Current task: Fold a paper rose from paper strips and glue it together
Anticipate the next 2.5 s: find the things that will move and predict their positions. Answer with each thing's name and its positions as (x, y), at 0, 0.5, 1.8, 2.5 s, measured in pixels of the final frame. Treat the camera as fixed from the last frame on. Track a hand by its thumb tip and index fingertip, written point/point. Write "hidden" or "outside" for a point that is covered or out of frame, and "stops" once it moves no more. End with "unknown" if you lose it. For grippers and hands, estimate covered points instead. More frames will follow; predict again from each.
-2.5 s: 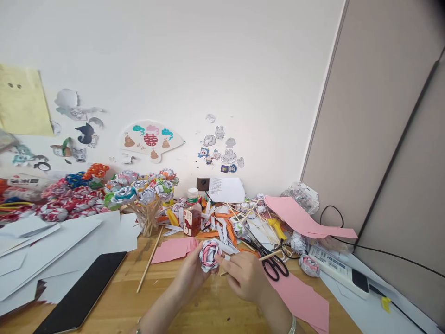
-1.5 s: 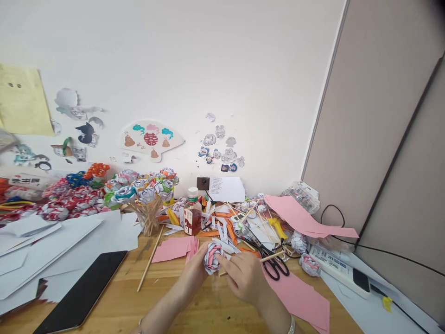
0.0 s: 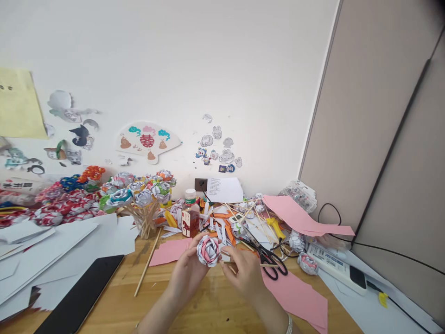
pink and white paper rose: (209, 250) (216, 246) (217, 253) (213, 256)
left hand: (199, 244)/(206, 233) (208, 247)/(216, 233) (216, 263)/(216, 237) (218, 265)/(216, 240)

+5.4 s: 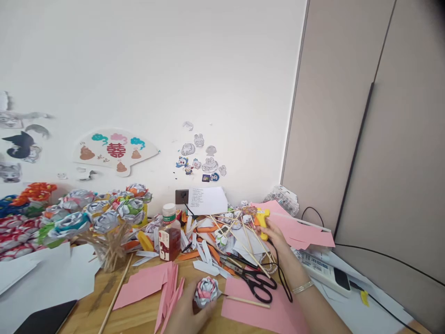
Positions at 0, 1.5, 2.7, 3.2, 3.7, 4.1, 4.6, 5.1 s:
pink and white paper rose: (207, 292) (189, 278) (195, 278) (191, 275) (190, 273) (183, 268) (175, 267) (176, 268)
yellow hot glue gun: hidden (216, 279) (216, 281) (219, 269) (228, 269) (229, 294) (220, 289) (224, 296)
left hand: (214, 298)/(212, 284) (199, 276)/(189, 266) (201, 286)/(196, 264) (200, 278)/(192, 262) (198, 280)/(191, 258) (191, 271)/(182, 258) (186, 266)/(174, 258) (187, 266)/(175, 257)

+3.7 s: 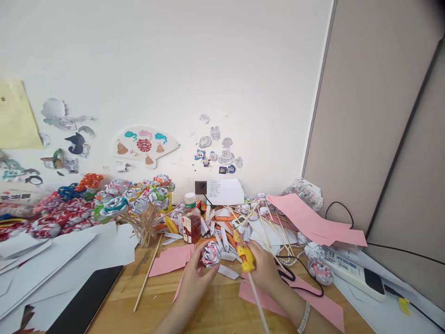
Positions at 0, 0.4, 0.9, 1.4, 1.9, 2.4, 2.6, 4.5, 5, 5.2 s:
pink and white paper rose: (210, 254) (203, 250) (197, 248) (198, 249) (200, 249) (202, 250) (202, 250) (220, 264) (229, 274) (225, 270)
yellow hot glue gun: (245, 255) (245, 277) (237, 271) (241, 279) stops
white pearl necklace: (289, 258) (289, 258) (289, 258) (289, 258) (286, 255) (296, 242) (302, 240) (265, 273) (257, 272) (253, 272)
left hand: (217, 261)/(210, 242) (211, 253)/(202, 241) (206, 248)/(195, 240) (207, 248)/(196, 240) (209, 249)/(200, 242) (211, 250)/(202, 242) (211, 250)/(202, 243) (218, 262)/(226, 254) (229, 275)/(235, 268) unknown
right hand: (246, 259)/(246, 259) (240, 272)/(242, 276) (237, 272)/(235, 264) (259, 253)/(251, 243) (280, 262)/(286, 264) (292, 219)/(289, 222) (304, 215)/(298, 216) outside unknown

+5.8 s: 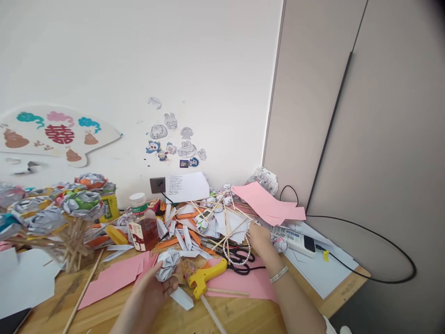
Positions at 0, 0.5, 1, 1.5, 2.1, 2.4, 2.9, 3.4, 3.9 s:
pink and white paper rose: (168, 265) (167, 264) (164, 263) (126, 285) (105, 274) (101, 275) (138, 279) (132, 283) (130, 262)
white pearl necklace: (238, 249) (253, 231) (235, 217) (182, 269) (179, 266) (178, 260) (172, 291) (172, 298) (173, 277)
left hand: (169, 260)/(173, 260) (169, 260)/(172, 259) (160, 263)/(166, 257) (105, 289)/(136, 275) (82, 286)/(110, 267) (79, 288)/(110, 264) (121, 288)/(147, 268) (112, 294)/(140, 272) (120, 268)/(133, 253)
right hand: (250, 232)/(251, 228) (254, 212)/(251, 209) (237, 192)/(234, 192) (188, 233)/(186, 228) (211, 219)/(212, 216) (217, 214)/(212, 215) (171, 267)/(152, 254) (174, 277)/(164, 267) (185, 252)/(185, 245)

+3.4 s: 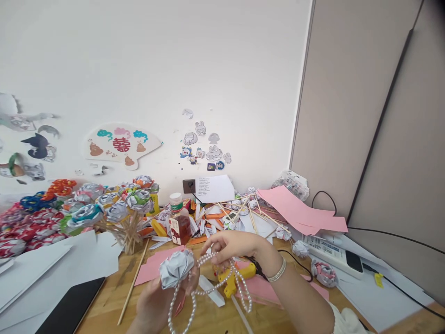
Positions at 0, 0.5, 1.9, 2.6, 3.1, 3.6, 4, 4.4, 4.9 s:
pink and white paper rose: (177, 269) (174, 251) (153, 259) (151, 266) (150, 267) (154, 266) (152, 273) (152, 279) hidden
white pearl necklace: (209, 289) (208, 270) (209, 242) (211, 245) (210, 249) (215, 241) (214, 253) (216, 253) (219, 262)
left hand: (164, 275)/(182, 261) (167, 254)/(175, 244) (137, 270)/(154, 248) (134, 277)/(155, 252) (137, 279)/(159, 252) (138, 277)/(160, 252) (139, 285)/(167, 259) (135, 292)/(165, 263) unknown
right hand: (210, 270)/(200, 260) (217, 249)/(216, 243) (237, 209)/(235, 207) (240, 208)/(238, 203) (240, 208)/(237, 203) (250, 211)/(239, 195) (237, 210)/(224, 208) (236, 217)/(225, 215) (240, 217)/(229, 245)

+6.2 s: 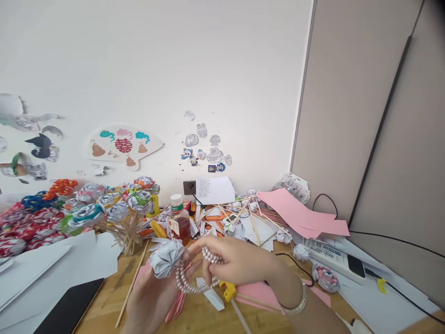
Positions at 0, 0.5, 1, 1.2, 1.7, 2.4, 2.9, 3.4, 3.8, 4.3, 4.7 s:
pink and white paper rose: (167, 259) (177, 266) (189, 264) (179, 265) (173, 263) (192, 258) (192, 255) (193, 252) (204, 262) (207, 259) (206, 258)
white pearl necklace: (198, 273) (188, 299) (213, 300) (207, 294) (198, 283) (210, 234) (232, 223) (277, 242) (276, 252) stops
left hand: (154, 263)/(169, 249) (164, 271)/(187, 260) (183, 264)/(193, 264) (169, 265)/(184, 256) (163, 262)/(179, 260) (198, 266)/(193, 246) (198, 263)/(192, 242) (195, 256)/(200, 247) (211, 268)/(207, 254) (210, 268)/(204, 251) (210, 267)/(203, 251)
right hand: (217, 268)/(189, 254) (203, 333)/outside (216, 286)/(205, 277) (202, 276)/(204, 258) (198, 272)/(203, 274) (210, 225)/(215, 231) (233, 215)/(235, 219) (262, 221)/(262, 220) (209, 265)/(206, 248) (213, 261)/(210, 245) (212, 263)/(211, 246)

